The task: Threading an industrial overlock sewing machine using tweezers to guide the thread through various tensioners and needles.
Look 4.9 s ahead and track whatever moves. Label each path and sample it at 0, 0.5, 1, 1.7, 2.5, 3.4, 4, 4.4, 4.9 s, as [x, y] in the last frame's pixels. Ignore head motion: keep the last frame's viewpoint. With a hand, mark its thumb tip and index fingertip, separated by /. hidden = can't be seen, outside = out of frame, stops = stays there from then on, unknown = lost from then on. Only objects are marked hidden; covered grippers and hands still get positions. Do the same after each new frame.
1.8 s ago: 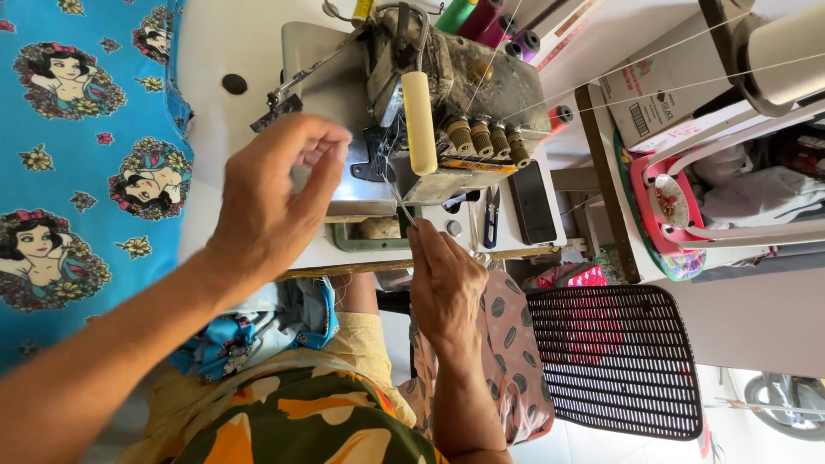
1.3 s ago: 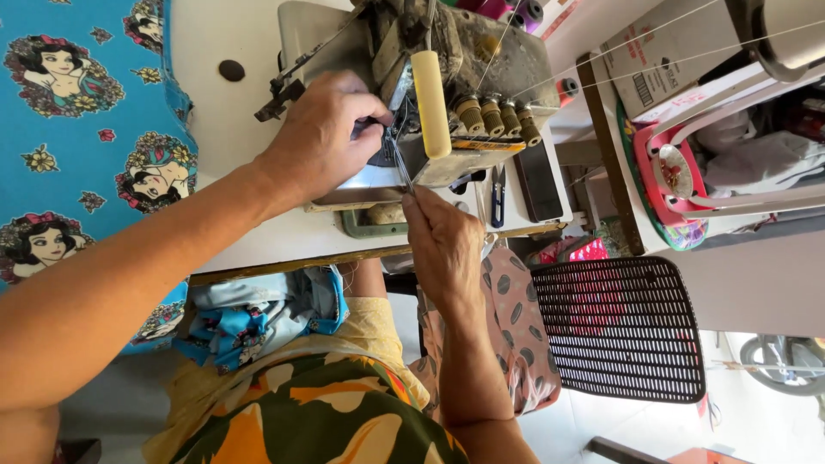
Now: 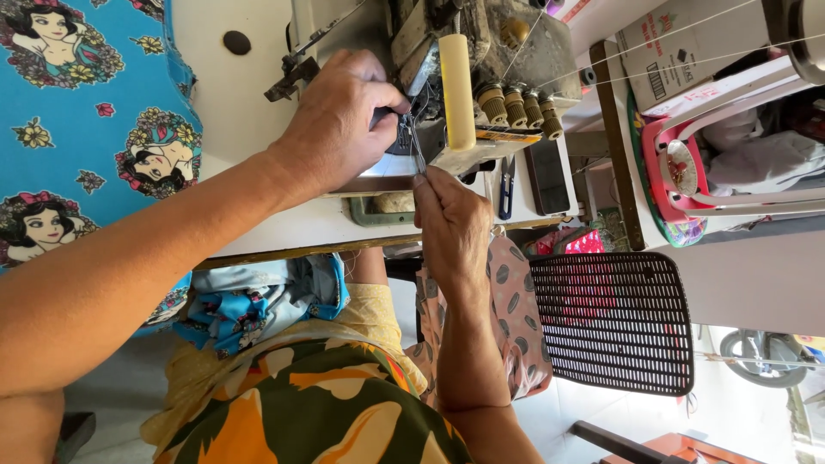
metal tweezers: [418, 155] [416, 153] [415, 153] [415, 151] [415, 151] [425, 162] [429, 172] [435, 164] [451, 171]
white sewing thread: [409, 125] [408, 124] [405, 121] [405, 118] [405, 118] [412, 119] [418, 142] [422, 123] [442, 131]
left hand: [385, 111]/[402, 110] [382, 111]/[401, 109] [378, 103]/[400, 106] [381, 105]/[400, 106] [381, 105]/[401, 105] [403, 100]/[394, 116] [421, 133]/[417, 135] [406, 107]/[411, 98] [408, 109]/[425, 105]
right hand: [420, 176]/[421, 217] [418, 173]/[418, 214] [415, 175]/[422, 215] [418, 176]/[418, 213] [417, 175]/[417, 211] [428, 197]/[431, 174] [432, 199]/[433, 181] [442, 193]/[436, 182] [455, 193]/[469, 228]

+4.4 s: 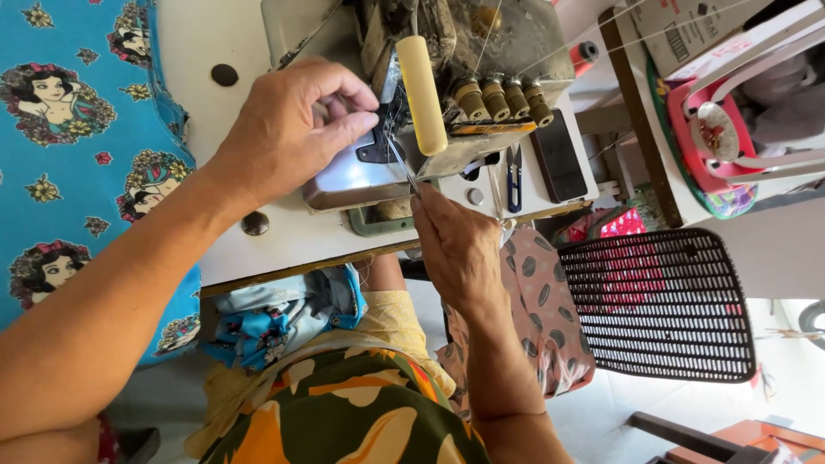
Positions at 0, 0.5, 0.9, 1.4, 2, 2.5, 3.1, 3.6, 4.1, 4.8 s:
metal tweezers: [407, 174] [422, 180] [425, 186] [424, 175] [419, 175] stops
white sewing thread: [388, 135] [407, 141] [411, 144] [411, 145] [407, 146] stops
left hand: [369, 121]/[372, 112] [375, 122]/[394, 115] stops
right hand: [417, 203]/[412, 192] [430, 201]/[449, 236] [435, 213]/[454, 247] [434, 199]/[456, 227] [430, 201]/[453, 224] [428, 199]/[449, 218] [428, 198]/[448, 218] stops

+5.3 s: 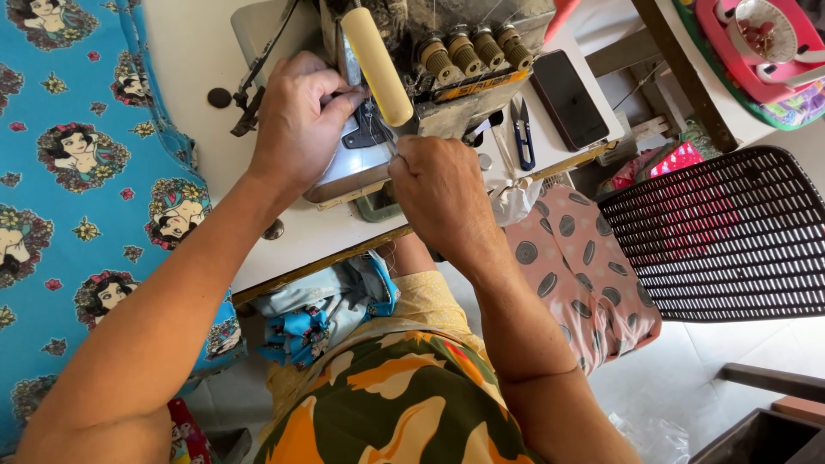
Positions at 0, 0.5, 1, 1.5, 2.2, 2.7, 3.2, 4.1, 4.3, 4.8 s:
left hand: [361, 90]/[351, 100] [360, 93]/[350, 101] [360, 91]/[348, 105] [361, 91]/[350, 103] [360, 90]/[348, 104] [361, 91]/[349, 101] [362, 93]/[347, 105] [351, 97]/[341, 102] [351, 98]/[344, 104] [333, 103]/[334, 101]

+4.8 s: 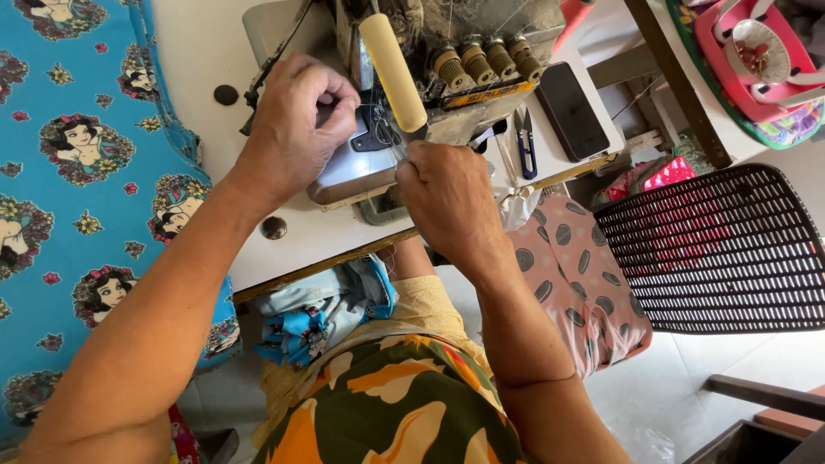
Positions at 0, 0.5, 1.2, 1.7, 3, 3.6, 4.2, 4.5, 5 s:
metal tweezers: [398, 150] [365, 153] [347, 131] [372, 165] [513, 131] [557, 160] [477, 106] [476, 101] [484, 106]
white sewing thread: [374, 116] [344, 110] [330, 86] [325, 123] [324, 131] stops
left hand: [346, 106]/[347, 104] [288, 78]/[295, 89] [259, 67]/[266, 73] [251, 114]/[245, 96] [361, 195]/[381, 209] [378, 205]/[401, 219] [392, 210]/[400, 215] [388, 208]/[395, 215] [396, 221]/[408, 231]
right hand: [413, 170]/[437, 188] [383, 182]/[407, 211] [359, 154]/[366, 192] [346, 181]/[363, 183] [507, 148]/[521, 161] [557, 133]/[561, 122] [464, 73]/[485, 43] [461, 78]/[482, 48] [458, 79]/[477, 51]

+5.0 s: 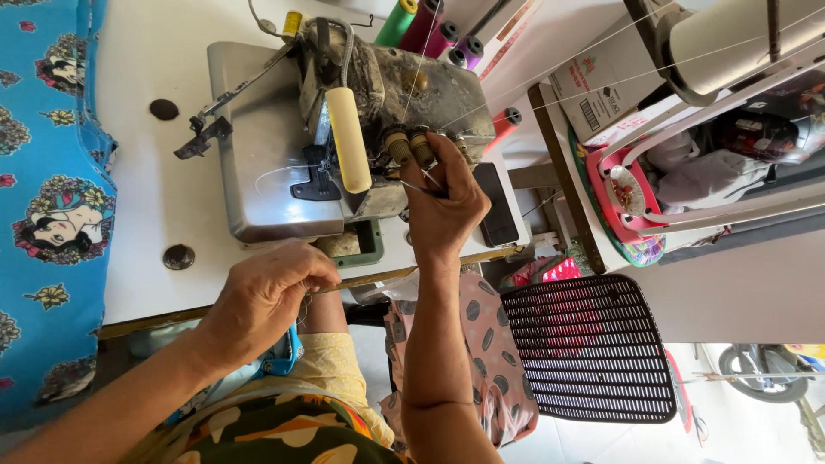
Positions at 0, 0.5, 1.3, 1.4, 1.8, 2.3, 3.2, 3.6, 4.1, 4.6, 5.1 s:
metal tweezers: [427, 186] [426, 183] [424, 186] [424, 188] [425, 189] [427, 192] [428, 200] [426, 194] [418, 186] [440, 219] [347, 288]
left hand: [328, 272]/[339, 284] [300, 294]/[326, 308] [314, 342]/[324, 348] [310, 347]/[320, 354] [307, 350]/[317, 360] [314, 360]/[313, 370] [314, 360]/[314, 367] [307, 362]/[311, 370] [309, 373]/[314, 378] [307, 375]/[305, 376] [296, 349]/[319, 342]
right hand: [408, 158]/[428, 141] [406, 158]/[423, 137] [408, 162]/[425, 136] [409, 163]/[426, 137] [410, 163]/[423, 138] [407, 165]/[427, 140] [411, 163]/[423, 147] [403, 165]/[425, 143] [405, 161]/[419, 143] [420, 176]/[426, 175] [326, 263]/[314, 248]

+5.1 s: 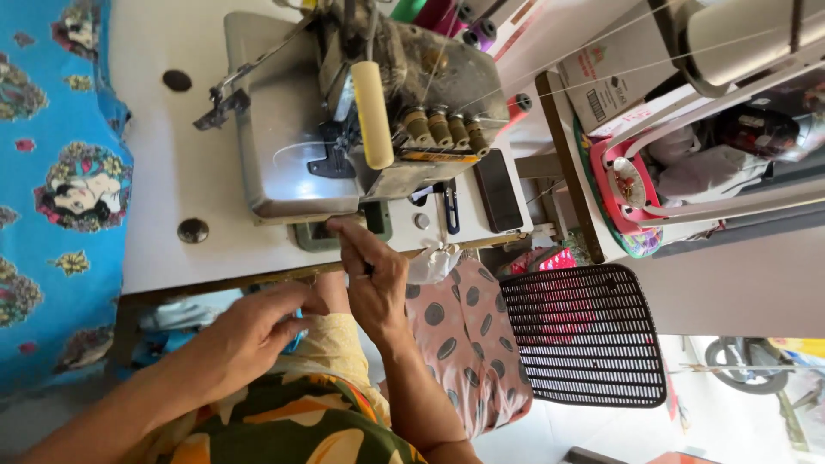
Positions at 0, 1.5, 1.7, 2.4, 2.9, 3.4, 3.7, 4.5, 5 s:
metal tweezers: [365, 264] hidden hidden hidden hidden [612, 246] [546, 136] [506, 125] [521, 140]
left hand: [313, 323]/[336, 316] [362, 231]/[390, 224] [364, 224]/[395, 222] [376, 209]/[400, 199] [360, 196]/[378, 206] [351, 189]/[366, 192] [365, 192]/[375, 194] [377, 160]/[384, 164] [379, 167]/[386, 171]
right hand: [344, 239]/[333, 224] [549, 41]/[520, 62] [542, 44]/[525, 48] [542, 48]/[502, 74] [527, 54]/[502, 69] [613, 204]/[616, 192] [534, 126]/[513, 151] [485, 129]/[479, 140] [486, 151]/[493, 125]

